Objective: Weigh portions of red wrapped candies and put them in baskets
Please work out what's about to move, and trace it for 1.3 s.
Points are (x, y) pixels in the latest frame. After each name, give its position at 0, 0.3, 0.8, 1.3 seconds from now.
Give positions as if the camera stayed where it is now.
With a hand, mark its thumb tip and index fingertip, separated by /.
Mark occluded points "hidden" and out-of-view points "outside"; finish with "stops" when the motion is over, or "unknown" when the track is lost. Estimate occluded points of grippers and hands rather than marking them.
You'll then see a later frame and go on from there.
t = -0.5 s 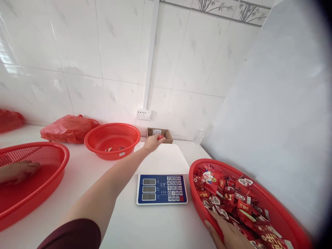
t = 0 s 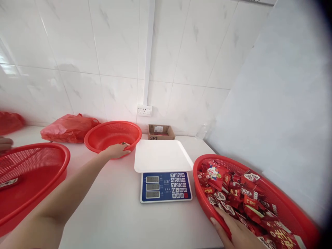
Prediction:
left hand: (131, 149)/(128, 148) (124, 150)/(122, 144) (129, 167)/(131, 165) (131, 170)/(134, 168)
right hand: (217, 221)/(214, 208) (220, 215)/(214, 200) (220, 201)/(212, 191) (205, 196)/(204, 181)

